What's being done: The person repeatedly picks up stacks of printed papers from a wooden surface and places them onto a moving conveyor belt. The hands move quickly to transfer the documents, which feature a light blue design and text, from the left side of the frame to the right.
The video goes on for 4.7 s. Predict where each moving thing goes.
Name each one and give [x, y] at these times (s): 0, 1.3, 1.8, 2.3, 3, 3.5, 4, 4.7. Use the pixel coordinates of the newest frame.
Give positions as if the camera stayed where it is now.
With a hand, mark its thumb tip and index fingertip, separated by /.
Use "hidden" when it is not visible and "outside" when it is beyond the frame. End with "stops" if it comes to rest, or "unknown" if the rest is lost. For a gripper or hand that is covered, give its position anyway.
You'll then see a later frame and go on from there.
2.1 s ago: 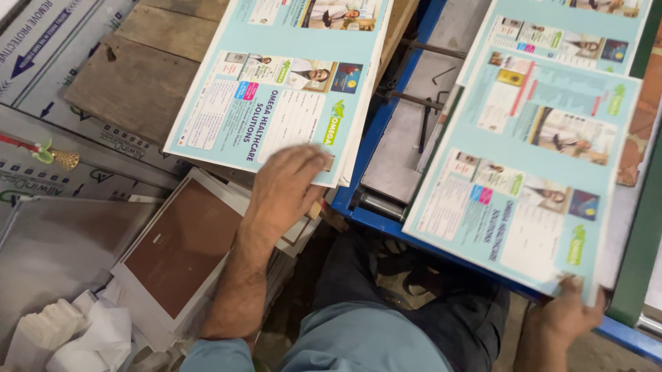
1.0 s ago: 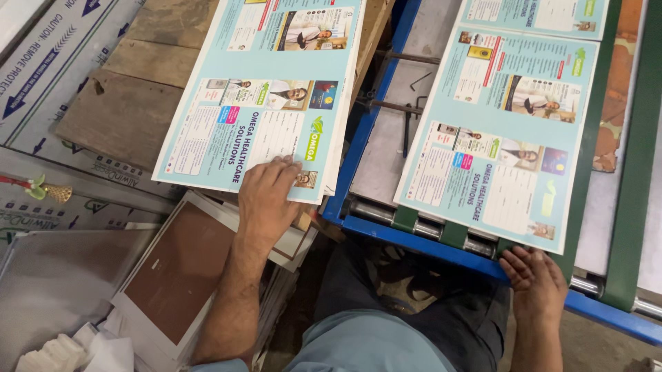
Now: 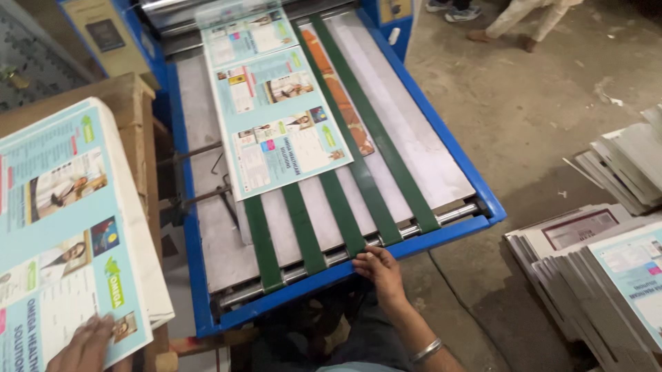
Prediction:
light blue printed sheet: [52, 238] [272, 176] [252, 176] [182, 107] stops
light blue printed sheet: hidden [11, 249] [11, 249] [11, 249] [128, 217] [260, 213] [220, 222] [94, 139]
left hand: [121, 345]/[105, 320] [155, 323]/[115, 299] [154, 323]/[131, 305] [156, 341]/[129, 310] [248, 319]/[222, 287] [166, 329]/[150, 298] [165, 327]/[150, 300] [134, 333]/[116, 305]
right hand: [370, 254]/[366, 249] [390, 199]/[398, 191] [376, 192]/[382, 179] [366, 197]/[363, 196] [319, 222]/[323, 221] [408, 238]/[410, 225] [395, 234]/[395, 227] [379, 244]/[372, 242]

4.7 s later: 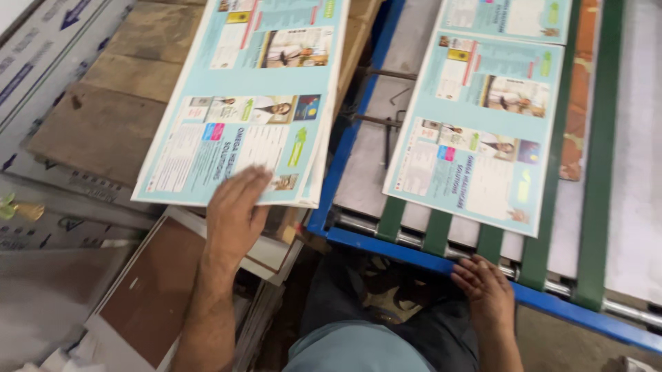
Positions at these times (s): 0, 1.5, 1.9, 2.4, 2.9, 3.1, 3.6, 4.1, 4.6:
light blue printed sheet: [253, 85] [470, 181] [456, 183] [462, 150] [465, 34] stops
light blue printed sheet: hidden [247, 84] [247, 84] [247, 84] [235, 87] [302, 111] [464, 152] [456, 202] [458, 184]
left hand: [266, 203]/[268, 174] [281, 207]/[282, 179] [282, 212]/[281, 184] [284, 218]/[281, 183] [249, 178]/[252, 157] [358, 243]/[365, 215] [294, 209]/[292, 176] [287, 210]/[292, 184] [293, 215]/[292, 187]
right hand: [483, 264]/[474, 257] [509, 280]/[527, 268] [493, 285]/[509, 274] [496, 240]/[497, 230] [463, 253]/[451, 244] [401, 254]/[389, 236] [520, 240]/[538, 234] [501, 307]/[514, 293] [504, 281]/[514, 272]

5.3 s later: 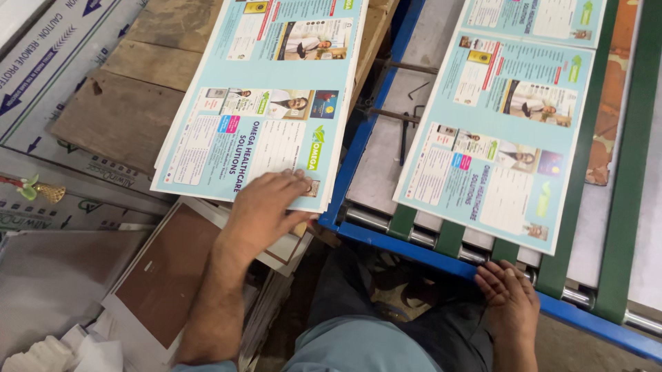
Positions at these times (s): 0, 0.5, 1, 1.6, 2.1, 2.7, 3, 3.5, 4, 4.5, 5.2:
light blue printed sheet: [271, 75] [292, 83] [434, 136] [483, 194] [487, 178] [512, 30] stops
light blue printed sheet: hidden [273, 75] [273, 75] [273, 75] [273, 75] [273, 75] [259, 75] [405, 116] [510, 166] [482, 201] [490, 149]
left hand: [309, 216]/[307, 183] [314, 209]/[325, 175] [326, 222]/[316, 180] [303, 210]/[311, 177] [304, 204]/[310, 178] [301, 210]/[307, 179] [266, 175]/[272, 149] [355, 229]/[344, 184] [303, 193]/[307, 166] [300, 195]/[307, 172] [303, 205]/[307, 174]
right hand: [512, 271]/[504, 262] [442, 255]/[433, 237] [511, 240]/[513, 237] [528, 306]/[537, 297] [530, 282]/[539, 272] [521, 249]/[513, 241] [476, 251]/[463, 240] [494, 232]/[492, 229] [556, 263]/[571, 252] [522, 312]/[530, 305] [529, 252]/[530, 241]

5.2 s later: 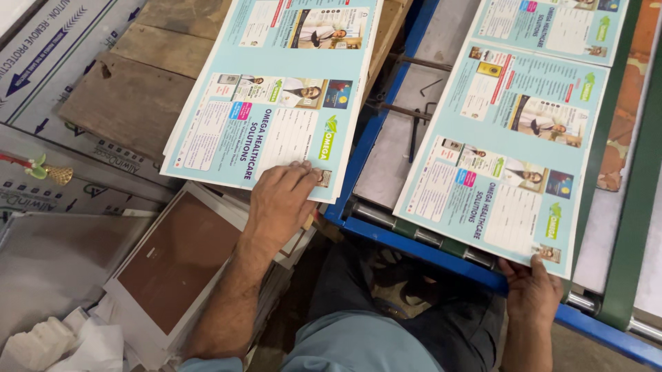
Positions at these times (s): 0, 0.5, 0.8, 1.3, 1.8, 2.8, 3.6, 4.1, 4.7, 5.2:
light blue printed sheet: [505, 153] [538, 37] [538, 37] [538, 37] [538, 37] [538, 37] hidden hidden hidden hidden
light blue printed sheet: [284, 64] [275, 62] [365, 106] [523, 166] [493, 204] [505, 145] [546, 33] stops
light blue printed sheet: hidden hidden [285, 61] [285, 61] [285, 61] [285, 61] [369, 98] [518, 170] [492, 202] [506, 162]
left hand: [312, 201]/[317, 171] [274, 159]/[286, 138] [405, 262]/[414, 224] [316, 189]/[324, 162] [313, 194]/[322, 168] [316, 201]/[321, 170] [408, 272]/[409, 223] [315, 181]/[324, 160] [313, 188]/[322, 167] [312, 191]/[322, 168]
right hand: [537, 257]/[539, 246] [503, 264]/[497, 251] [429, 245]/[423, 223] [565, 265]/[580, 257] [525, 317]/[532, 309] [530, 251]/[525, 244] [441, 233]/[439, 213] [562, 276]/[581, 267] [518, 320]/[526, 313] [528, 264]/[533, 256]

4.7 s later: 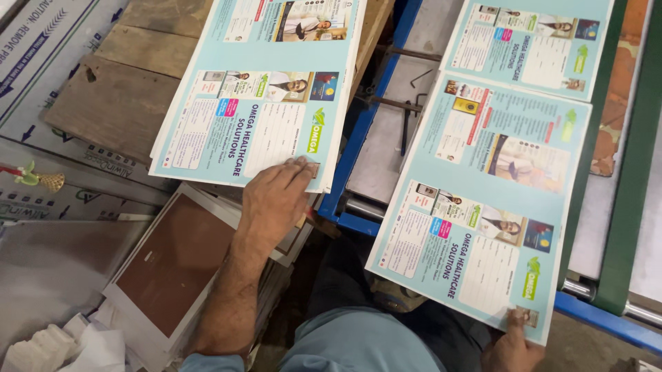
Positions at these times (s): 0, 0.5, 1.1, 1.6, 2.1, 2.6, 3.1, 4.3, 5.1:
light blue printed sheet: [484, 202] [496, 162] [524, 45] [524, 45] [524, 45] [524, 45] [524, 45] hidden hidden
light blue printed sheet: [269, 58] [269, 58] [258, 55] [303, 79] [455, 129] [492, 184] [491, 166] [532, 17] [532, 17]
light blue printed sheet: hidden hidden hidden [266, 55] [266, 55] [266, 55] [266, 55] [251, 60] [499, 160]
left hand: [303, 188]/[312, 166] [303, 191]/[311, 167] [275, 178]/[280, 155] [351, 215]/[356, 191] [322, 201]/[314, 158] [301, 189]/[308, 165] [304, 195]/[309, 166] [273, 158]/[276, 136] [306, 186]/[308, 158]
right hand: [516, 311]/[524, 303] [524, 255]/[529, 247] [495, 264]/[486, 255] [416, 247]/[404, 224] [531, 248]/[540, 233] [534, 295]/[544, 283] [531, 266]/[540, 255] [481, 255]/[471, 244] [546, 256]/[563, 246]

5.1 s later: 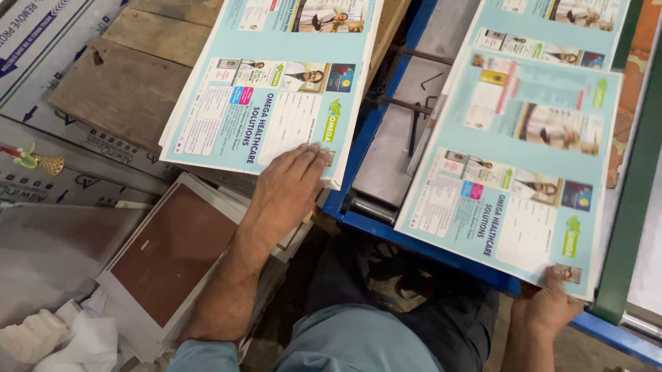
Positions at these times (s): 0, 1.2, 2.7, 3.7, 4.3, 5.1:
light blue printed sheet: [515, 165] [583, 30] [583, 30] [583, 30] [583, 30] hidden
light blue printed sheet: [284, 48] [284, 48] [505, 204] [545, 196] stops
light blue printed sheet: hidden hidden [279, 51] [279, 51] [279, 51] [287, 64]
left hand: [320, 183]/[324, 154] [318, 194]/[324, 165] [314, 180]/[322, 157] [316, 183]/[309, 155] [315, 183]/[306, 154] [298, 176]/[306, 150]
right hand: [552, 266]/[569, 256] [530, 251]/[521, 244] [536, 308]/[543, 296] [523, 277]/[518, 267] [489, 305]/[481, 296] [451, 276]/[441, 263]

